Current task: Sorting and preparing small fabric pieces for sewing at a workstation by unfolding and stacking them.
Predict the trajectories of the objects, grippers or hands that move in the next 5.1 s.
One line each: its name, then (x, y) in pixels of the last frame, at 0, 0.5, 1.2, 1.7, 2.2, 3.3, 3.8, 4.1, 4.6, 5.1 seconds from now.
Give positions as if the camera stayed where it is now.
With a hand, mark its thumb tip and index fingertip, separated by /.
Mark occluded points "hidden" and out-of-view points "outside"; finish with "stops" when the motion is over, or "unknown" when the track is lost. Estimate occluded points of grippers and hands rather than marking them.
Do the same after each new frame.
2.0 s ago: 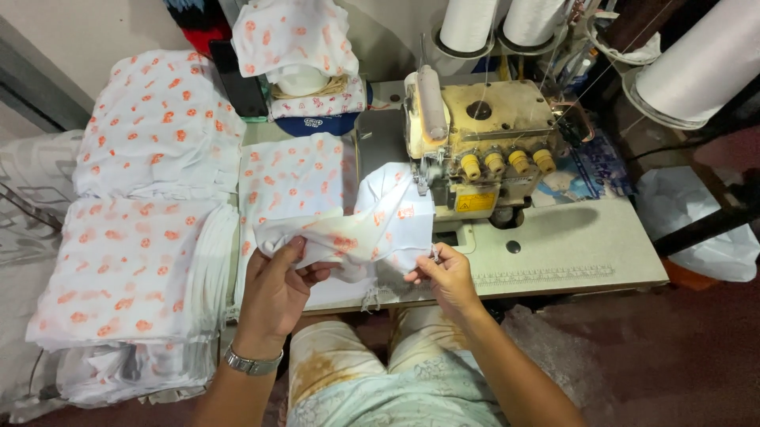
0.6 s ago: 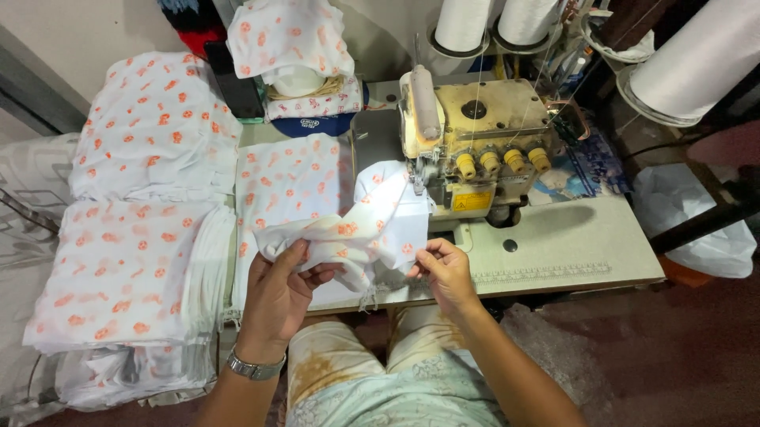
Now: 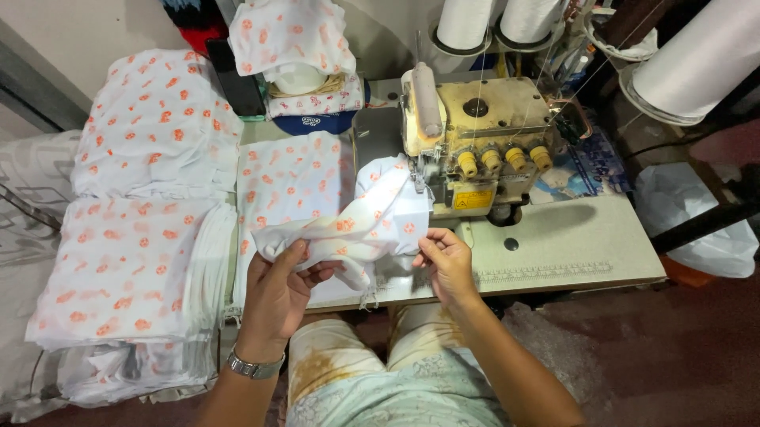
white fabric piece with orange print: (359, 225) (352, 219) (334, 200) (324, 213) (355, 282) (426, 278) (438, 286) (428, 300) (424, 299) (376, 297)
left hand: (303, 233)/(304, 235) (295, 238)/(294, 229) (267, 221)/(248, 208) (261, 259)/(252, 234) (325, 349)/(319, 346) (414, 360)/(411, 344) (424, 335)/(438, 318) (433, 294)/(429, 233) (414, 269)/(413, 282) (336, 255)/(327, 269)
right hand: (422, 240)/(422, 234) (414, 236)/(415, 219) (392, 234)/(394, 192) (386, 227)/(385, 186) (394, 244)/(393, 210) (444, 218)/(440, 209) (442, 249)/(432, 241) (436, 273)/(423, 262) (436, 279)/(429, 262) (434, 291)/(442, 290)

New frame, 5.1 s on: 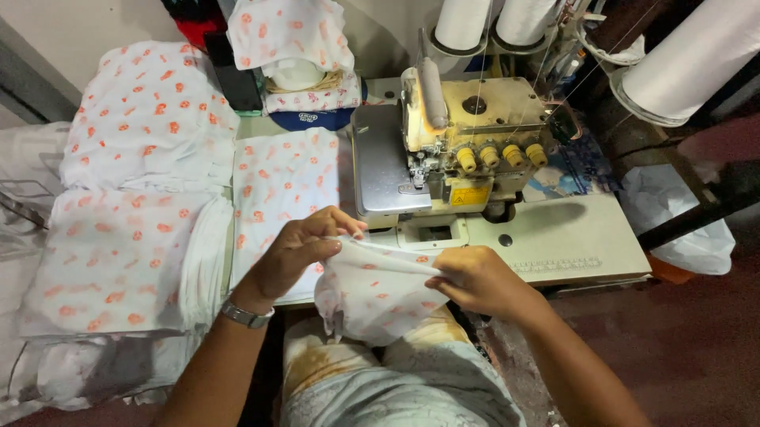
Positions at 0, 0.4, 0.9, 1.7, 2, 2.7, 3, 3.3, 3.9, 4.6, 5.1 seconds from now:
white fabric piece with orange print: (376, 288) (368, 281) (372, 279) (382, 276) (382, 277) (382, 274) (385, 275) (386, 274) (387, 274) (380, 277) (379, 282)
left hand: (339, 246)/(329, 259) (317, 253)/(306, 259) (307, 257)/(308, 250) (314, 269)/(313, 267) (314, 271)/(315, 271) (313, 272)/(316, 277) (317, 272)/(313, 280) (318, 277)/(315, 284) (317, 280)/(315, 288) (309, 283)/(311, 282) (299, 289)/(293, 292)
right hand: (432, 284)/(439, 282) (435, 277)/(452, 273) (447, 257)/(456, 255) (460, 249)/(465, 250) (454, 249)/(456, 251) (460, 239)/(457, 247) (459, 239)/(461, 247) (457, 242)/(460, 249) (466, 243)/(456, 247) (462, 242)/(462, 247) (465, 250)/(465, 247)

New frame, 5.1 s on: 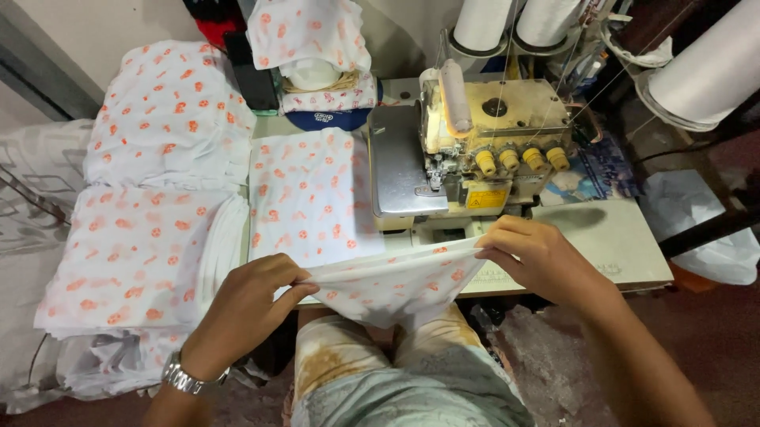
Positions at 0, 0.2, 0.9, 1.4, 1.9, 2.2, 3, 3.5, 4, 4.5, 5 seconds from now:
white fabric piece with orange print: (395, 283) (395, 285) (351, 363) (163, 271) (60, 224) (136, 265) (130, 262) stops
white fabric piece with orange print: (311, 206) (311, 206) (311, 206) (311, 206) (311, 206) (311, 206) (311, 206) (305, 209) (295, 190) (315, 269) (359, 275)
left hand: (315, 288)/(308, 291) (302, 302)/(298, 303) outside outside outside (163, 340)/(169, 333) (302, 303)/(306, 301) (298, 274)/(297, 263) (332, 277)/(308, 243) (245, 307)/(246, 309) (372, 158)/(371, 162)
right hand: (481, 253)/(481, 249) (494, 253)/(491, 248) (450, 325)/(444, 320) (103, 100)/(72, 99) (126, 133)/(114, 140) (230, 204)/(218, 209) (372, 281)/(356, 281) (328, 270)/(320, 267) (314, 214)/(302, 222) (421, 230)/(417, 222) (420, 318)/(401, 298)

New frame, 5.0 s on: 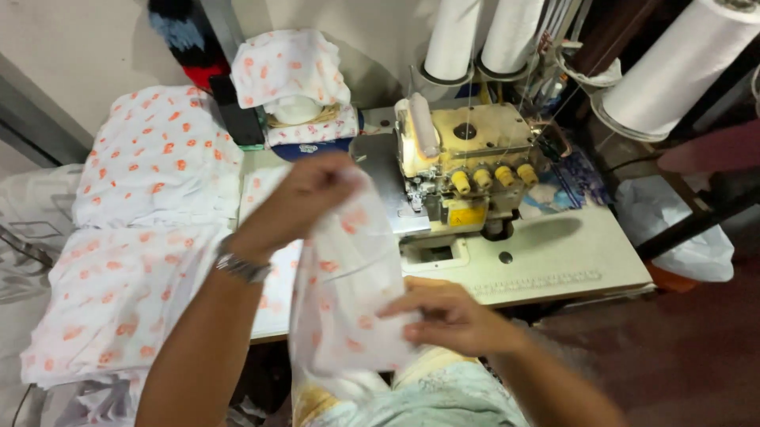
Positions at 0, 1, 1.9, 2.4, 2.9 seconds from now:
white fabric piece with orange print: (350, 291) (386, 253) (389, 245) (373, 245) (370, 242)
left hand: (352, 178)/(352, 181) (401, 215)/(408, 213) (425, 222)/(407, 183) (410, 206)/(405, 180) (353, 253)/(350, 241)
right hand: (406, 323)/(388, 305) (423, 240)/(438, 202) (432, 225)/(454, 189) (420, 241)/(449, 208) (413, 243)/(427, 237)

